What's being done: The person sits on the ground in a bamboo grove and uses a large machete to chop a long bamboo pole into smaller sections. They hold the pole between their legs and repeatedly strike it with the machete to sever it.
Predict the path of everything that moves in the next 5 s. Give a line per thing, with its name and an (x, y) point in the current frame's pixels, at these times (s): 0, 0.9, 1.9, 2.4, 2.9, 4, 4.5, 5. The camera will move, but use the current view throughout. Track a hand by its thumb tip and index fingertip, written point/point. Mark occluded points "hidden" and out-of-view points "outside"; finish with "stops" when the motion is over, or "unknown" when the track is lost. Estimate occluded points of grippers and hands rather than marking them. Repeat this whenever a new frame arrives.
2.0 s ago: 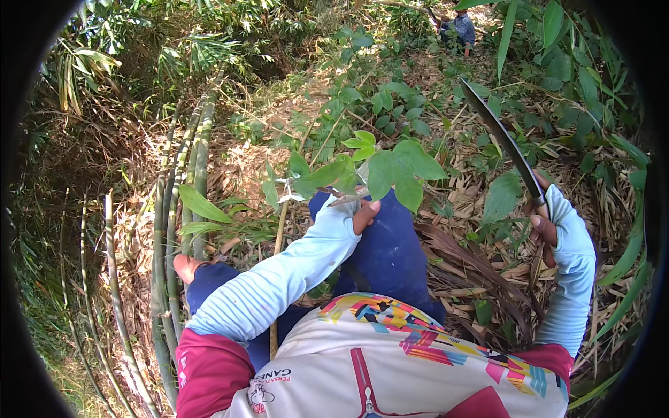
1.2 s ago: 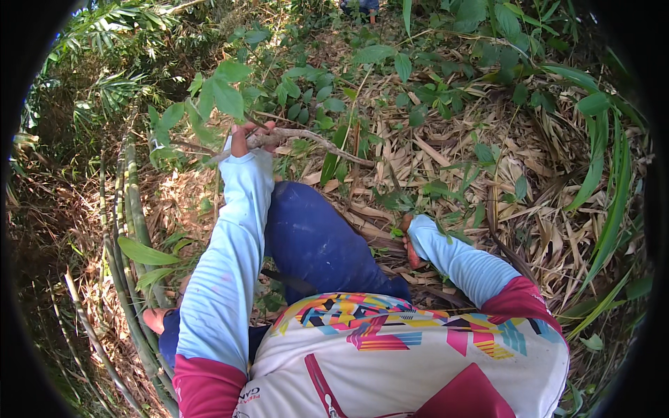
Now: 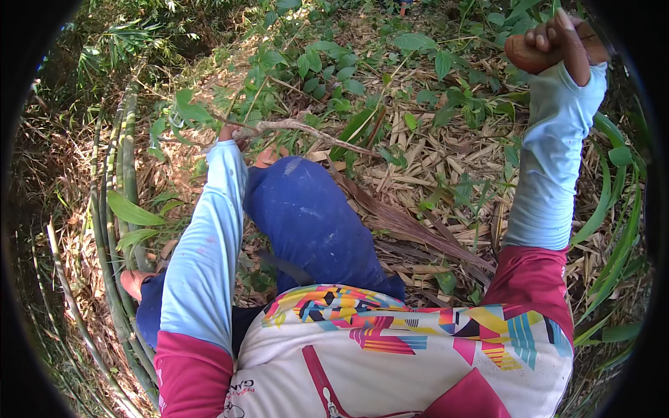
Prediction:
machete with wooden handle: (591, 44) (397, 192) (359, 200) (367, 144) (374, 84) (389, 145) (362, 119) (357, 129)
thin yellowish bamboo pole: (214, 165) (214, 165) (204, 177) (196, 189) (180, 192) (191, 243) (62, 182) (66, 204)
crooked leafy branch: (282, 125) (280, 140) (256, 148) (244, 150) (425, 9) hidden hidden hidden
left hand: (226, 108)/(237, 110) (228, 146)/(238, 154) (215, 194)/(209, 203) (219, 213)/(216, 223) (195, 216)/(183, 220) (210, 358)/(212, 363) (137, 363)/(133, 357) (142, 266)/(135, 260)
right hand: (563, 19)/(559, 27) (405, 192)/(407, 185) (383, 232)/(380, 215) (311, 175)/(314, 171) (372, 106)/(377, 104) (366, 189)/(374, 175) (344, 204)/(355, 188) (349, 245)/(362, 184)

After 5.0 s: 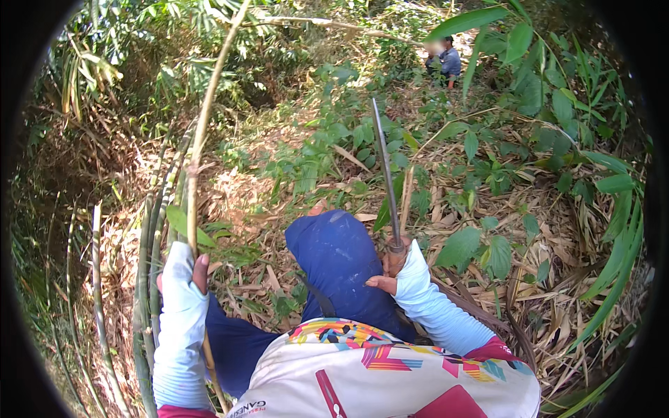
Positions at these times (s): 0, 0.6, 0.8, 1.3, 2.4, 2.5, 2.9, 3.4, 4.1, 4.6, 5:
machete with wooden handle: (390, 193) (361, 185) (338, 199) (335, 191) (291, 213) (284, 214) (239, 211) (235, 221) (236, 257) (237, 259) (230, 258)
thin yellowish bamboo pole: (193, 178) (304, 199) (308, 214) (299, 233) (308, 195) (303, 192) (260, 189) (232, 223) (255, 241) (260, 250) (256, 247)
left hand: (201, 256)/(196, 250) (286, 249)/(272, 251) (296, 252)/(282, 255) (290, 273)/(289, 273) (307, 210)/(300, 218) (300, 212)/(293, 221) (252, 214)/(258, 238) (233, 229)/(240, 244) (254, 253)/(262, 267) (259, 263)/(266, 274) (255, 260)/(261, 268)
right hand: (370, 284)/(390, 238) (376, 236)/(385, 217) (364, 234)/(372, 220) (344, 232)/(349, 222) (333, 228)/(336, 212) (326, 226)/(328, 211) (292, 213)/(295, 202) (270, 247)/(273, 239) (282, 255)/(279, 245) (280, 262)/(280, 253) (270, 262)/(276, 252)

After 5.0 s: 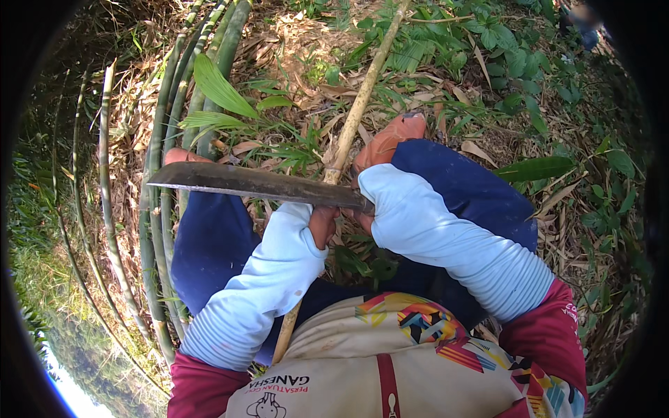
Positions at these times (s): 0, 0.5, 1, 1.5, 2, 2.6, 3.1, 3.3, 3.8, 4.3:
machete with wooden handle: (284, 188) (273, 195) (269, 199) (268, 211) (272, 213) (303, 117) (262, 211) (258, 210) (259, 217) (273, 217)
thin yellowish bamboo pole: (334, 172) (334, 170) (334, 170) (337, 168) (329, 165) (319, 165) (320, 166) (320, 167) (325, 169) (318, 162)
left hand: (329, 200)/(335, 210) (326, 207)/(331, 207) (327, 212)/(332, 209) (347, 224)/(339, 211) (337, 221)/(334, 210) (298, 192)/(319, 208) (313, 202)/(314, 228) (319, 205)/(315, 215) (332, 226)/(328, 207) (326, 223)/(323, 208)
right hand: (356, 214)/(371, 201) (356, 219)/(361, 203) (355, 220)/(357, 202) (356, 218)/(356, 195) (353, 204)/(352, 180) (345, 204)/(359, 192) (357, 225)/(363, 207) (356, 222)/(362, 204) (357, 222)/(361, 203) (359, 193)/(356, 174)

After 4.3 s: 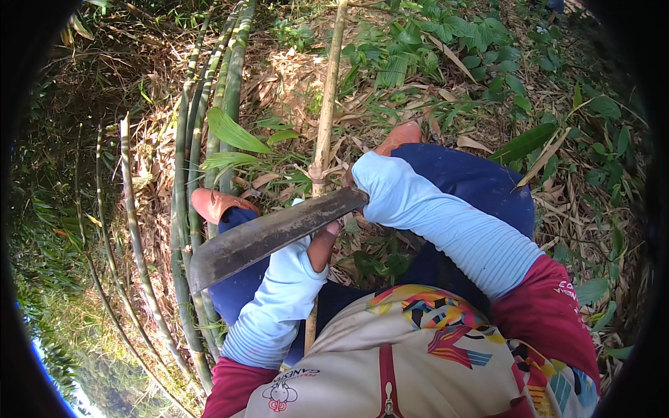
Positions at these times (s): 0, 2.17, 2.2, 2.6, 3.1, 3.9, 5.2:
machete with wooden handle: (291, 227) (268, 255) (268, 255) (264, 250) (274, 247) (279, 171) (266, 238)
thin yellowish bamboo pole: (319, 176) (318, 196) (318, 196) (321, 197) (320, 190) (265, 150) (325, 181)
left hand: (332, 223)/(330, 212) (319, 233)/(324, 250) (319, 233)/(324, 250) (327, 243)/(341, 233) (339, 246)/(341, 228) (282, 188)/(282, 182) (332, 225)/(326, 212)
right hand: (359, 197)/(352, 181) (355, 242)/(349, 218) (356, 242)/(350, 218) (354, 242)/(353, 221) (355, 220)/(357, 202) (350, 200)/(362, 179) (348, 222)/(351, 205)

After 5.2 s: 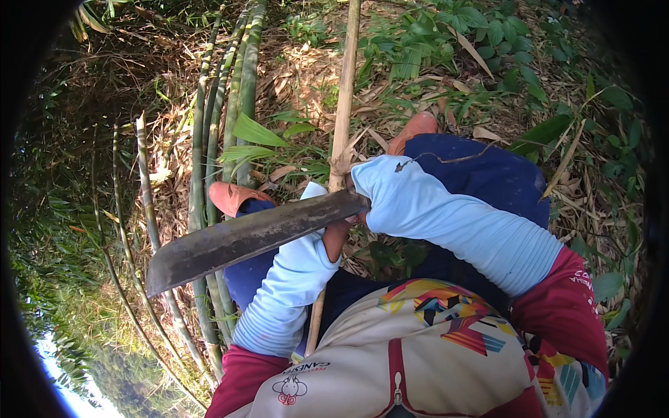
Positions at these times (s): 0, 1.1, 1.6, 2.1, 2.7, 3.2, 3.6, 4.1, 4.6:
machete with wooden handle: (280, 227) (301, 158) (320, 120) (317, 127) (312, 125) (324, 131) (320, 137) (337, 137) (349, 164)
thin yellowish bamboo pole: (339, 170) (335, 167) (336, 149) (327, 144) (307, 147) (358, 157) (360, 165) (370, 175) (364, 190)
left hand: (346, 214)/(341, 201) (324, 188)/(348, 197) (327, 186)/(340, 195) (318, 197)/(321, 195) (312, 185)/(301, 189) (353, 197)/(345, 188) (358, 189)/(362, 198) (363, 191)/(377, 198) (358, 221)/(368, 233)
right hand: (362, 210)/(365, 193) (349, 207)/(351, 207) (350, 188)/(344, 171) (340, 194)/(348, 166) (344, 188)/(349, 168) (348, 188)/(357, 172) (358, 184)/(367, 173) (377, 167)/(382, 157) (389, 212)/(402, 201)

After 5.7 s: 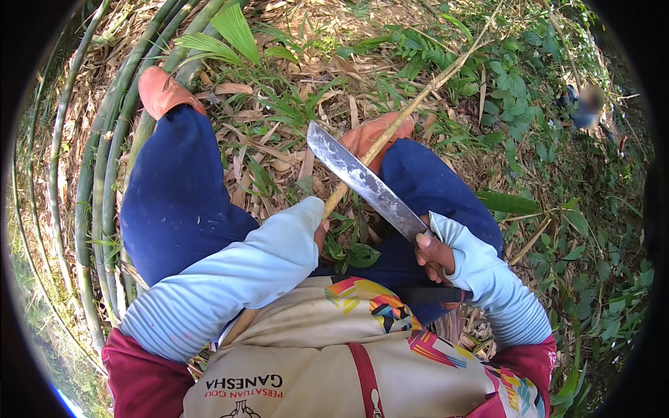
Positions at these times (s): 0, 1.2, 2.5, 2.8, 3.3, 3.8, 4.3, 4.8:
machete with wooden handle: (382, 199) (333, 183) (361, 136) (357, 121) (389, 100) (344, 134) (333, 133) (320, 138)
thin yellowish bamboo pole: (343, 188) (334, 203) (351, 177) (351, 164) (344, 124) (330, 146) (332, 156) (338, 171)
left hand: (321, 229)/(312, 228) (317, 235)/(312, 234) (327, 207)/(330, 227) (330, 205)/(322, 214) (318, 173)/(298, 171) (319, 172)/(306, 196) (326, 184)/(309, 208) (339, 215)/(320, 227)
right hand: (420, 238)/(420, 246) (362, 215)/(370, 217) (377, 184)/(386, 188) (381, 194)/(376, 172) (396, 193)/(396, 165) (369, 203)/(376, 191) (368, 210)/(375, 200) (363, 213)/(371, 194)

